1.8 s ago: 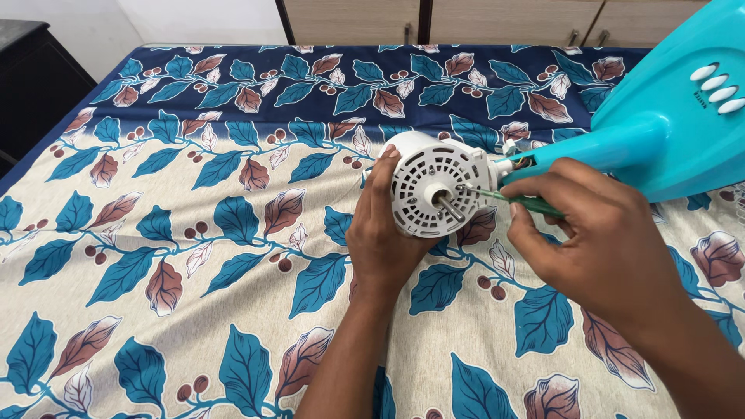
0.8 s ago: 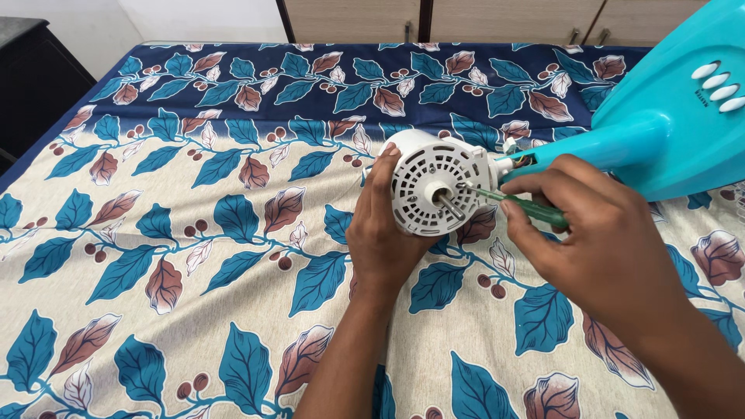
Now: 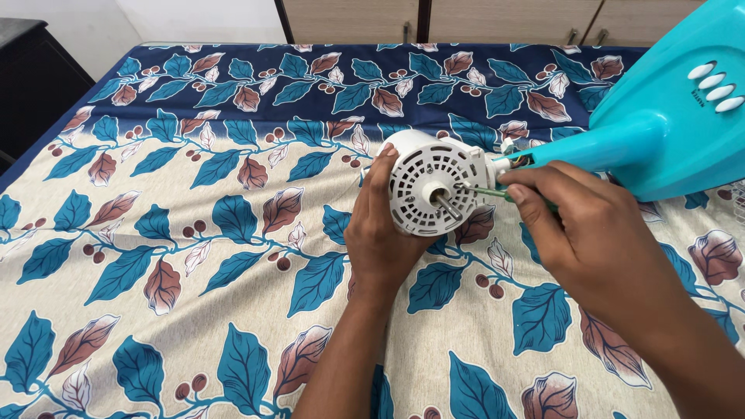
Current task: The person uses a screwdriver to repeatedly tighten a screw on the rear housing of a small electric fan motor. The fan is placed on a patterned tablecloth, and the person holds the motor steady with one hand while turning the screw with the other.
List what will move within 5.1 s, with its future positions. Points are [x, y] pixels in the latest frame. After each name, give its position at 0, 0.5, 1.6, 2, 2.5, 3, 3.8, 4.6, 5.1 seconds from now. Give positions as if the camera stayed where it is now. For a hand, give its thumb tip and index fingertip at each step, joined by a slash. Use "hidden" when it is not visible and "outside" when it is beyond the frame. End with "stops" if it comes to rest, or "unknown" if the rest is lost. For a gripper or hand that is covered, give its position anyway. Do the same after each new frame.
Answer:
green-handled screwdriver: [505, 194] [502, 207] [511, 199] [491, 193] [502, 192] [496, 214] [513, 195] [502, 191] [506, 209]
right hand: [514, 195]/[506, 182] [502, 225]/[494, 197] [506, 215]/[500, 191] [509, 214]/[497, 191] [513, 205]/[505, 181] [500, 212]/[498, 193] [519, 207]/[518, 183] [518, 215]/[511, 196] [486, 215]/[495, 198]

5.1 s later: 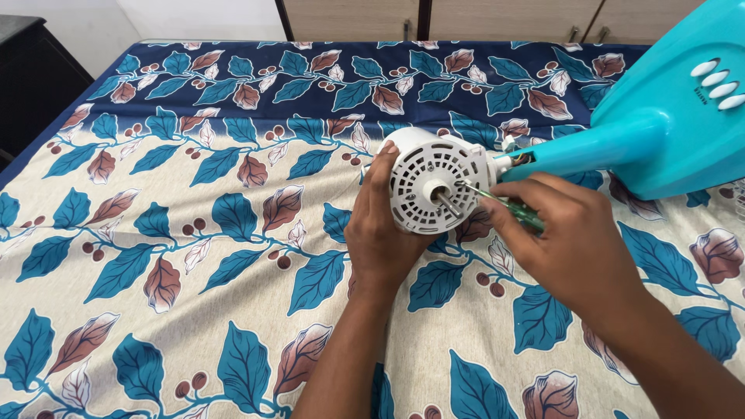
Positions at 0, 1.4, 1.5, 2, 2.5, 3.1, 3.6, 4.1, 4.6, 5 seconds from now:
green-handled screwdriver: [506, 206] [497, 205] [497, 204] [498, 204] [499, 202] [498, 199] [476, 194] [490, 196] [494, 199] [488, 207]

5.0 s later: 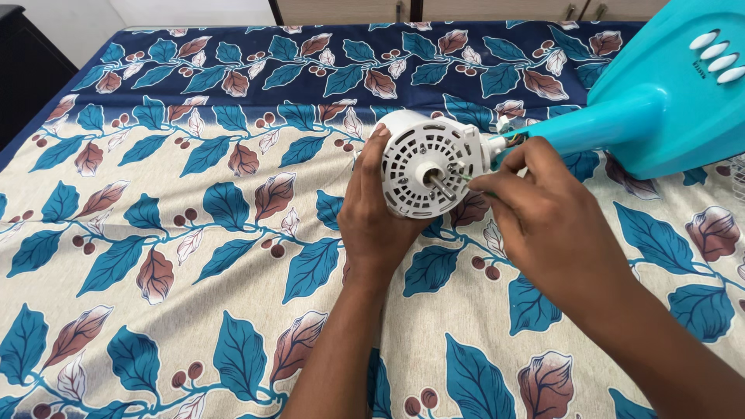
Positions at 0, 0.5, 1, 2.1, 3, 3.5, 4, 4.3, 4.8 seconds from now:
turquoise table fan with white motor: [588, 125] [590, 124] [586, 123] [585, 123] [599, 120] [603, 132] [590, 119] stops
green-handled screwdriver: [482, 191] [505, 179] [474, 198] [479, 207] [487, 213] [470, 228] [471, 216] [473, 212] [497, 201]
left hand: [453, 196]/[383, 129] [452, 194]/[385, 131] [451, 193]/[385, 134] [449, 194]/[384, 132] [436, 194]/[381, 131] [434, 207]/[389, 134] stops
right hand: [485, 206]/[476, 185] [514, 193]/[503, 177] [453, 186]/[458, 164] [463, 186]/[463, 176] [476, 224]/[482, 199] [475, 240]/[452, 223] [475, 235]/[471, 209] [478, 233]/[476, 206] [496, 210]/[491, 191]

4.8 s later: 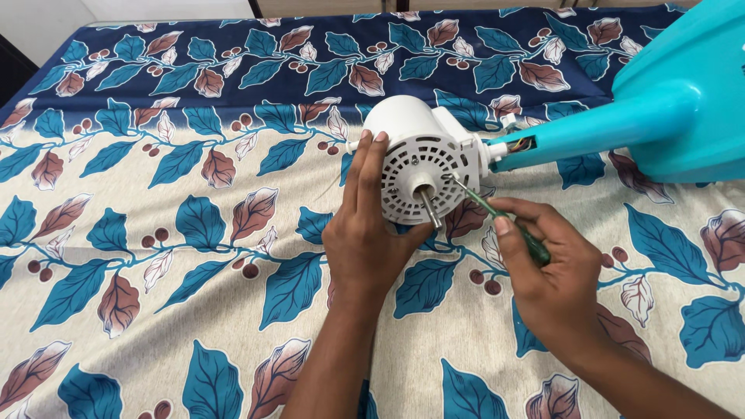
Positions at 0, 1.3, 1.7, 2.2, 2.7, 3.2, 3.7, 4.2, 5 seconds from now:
green-handled screwdriver: [501, 218] [482, 207] [489, 213] [493, 221] [489, 218] [498, 222] [493, 231] stops
right hand: [500, 229]/[493, 207] [492, 232]/[487, 209] [499, 235]/[491, 206] [503, 236]/[493, 210] [495, 240]/[488, 211] [508, 236]/[500, 207] [489, 247]/[493, 215] stops

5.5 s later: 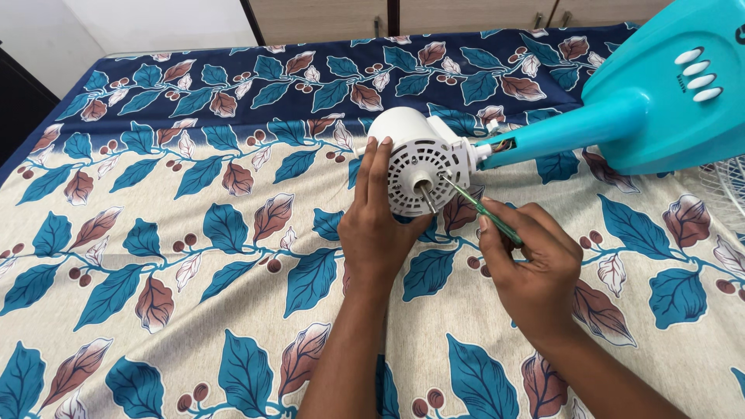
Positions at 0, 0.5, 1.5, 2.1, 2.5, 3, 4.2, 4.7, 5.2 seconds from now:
turquoise table fan with white motor: [574, 127] [574, 127] [575, 128] [572, 131] [570, 130] [569, 128] [569, 129] [571, 127] [584, 141]
green-handled screwdriver: [484, 212] [484, 213] [482, 210] [480, 206] [457, 189] [454, 190] [465, 188] [461, 186] [473, 218]
right hand: [482, 223]/[484, 198] [480, 223]/[483, 198] [487, 219]/[485, 199] [480, 219]/[475, 193] [474, 221]/[461, 186] [470, 216]/[459, 191] [474, 207]/[468, 182] [474, 218]/[463, 192] [466, 221]/[458, 192]

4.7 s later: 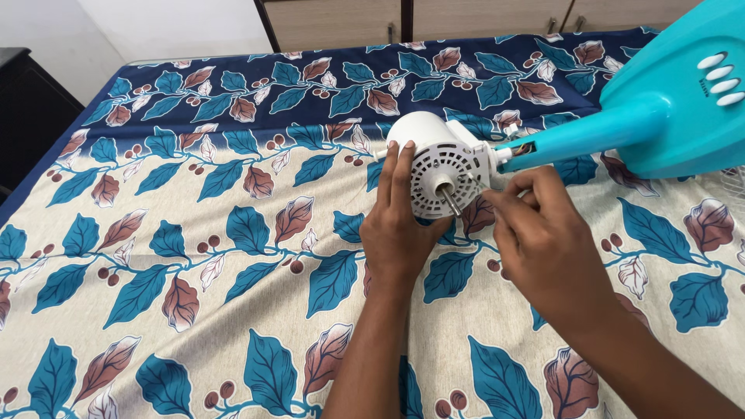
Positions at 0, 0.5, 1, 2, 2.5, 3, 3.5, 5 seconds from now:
turquoise table fan with white motor: [595, 130] [608, 145] [625, 144] [657, 144] [634, 148] [617, 139] [614, 122] [608, 119]
green-handled screwdriver: [484, 190] [495, 221] [498, 217] [496, 220] [500, 197] [521, 205] [531, 195] [501, 206]
left hand: [454, 220]/[407, 144] [440, 215]/[408, 148] [440, 221]/[445, 148] [490, 288]/[506, 193] [440, 236]/[426, 180] [440, 221]/[419, 158] [437, 211]/[398, 152] [435, 210]/[395, 150]
right hand: [497, 222]/[487, 195] [487, 224]/[480, 195] [488, 218]/[474, 197] [486, 220]/[476, 217] [475, 194]/[498, 158] [495, 191]/[527, 137] [511, 198]/[518, 190] [494, 213]/[493, 204]

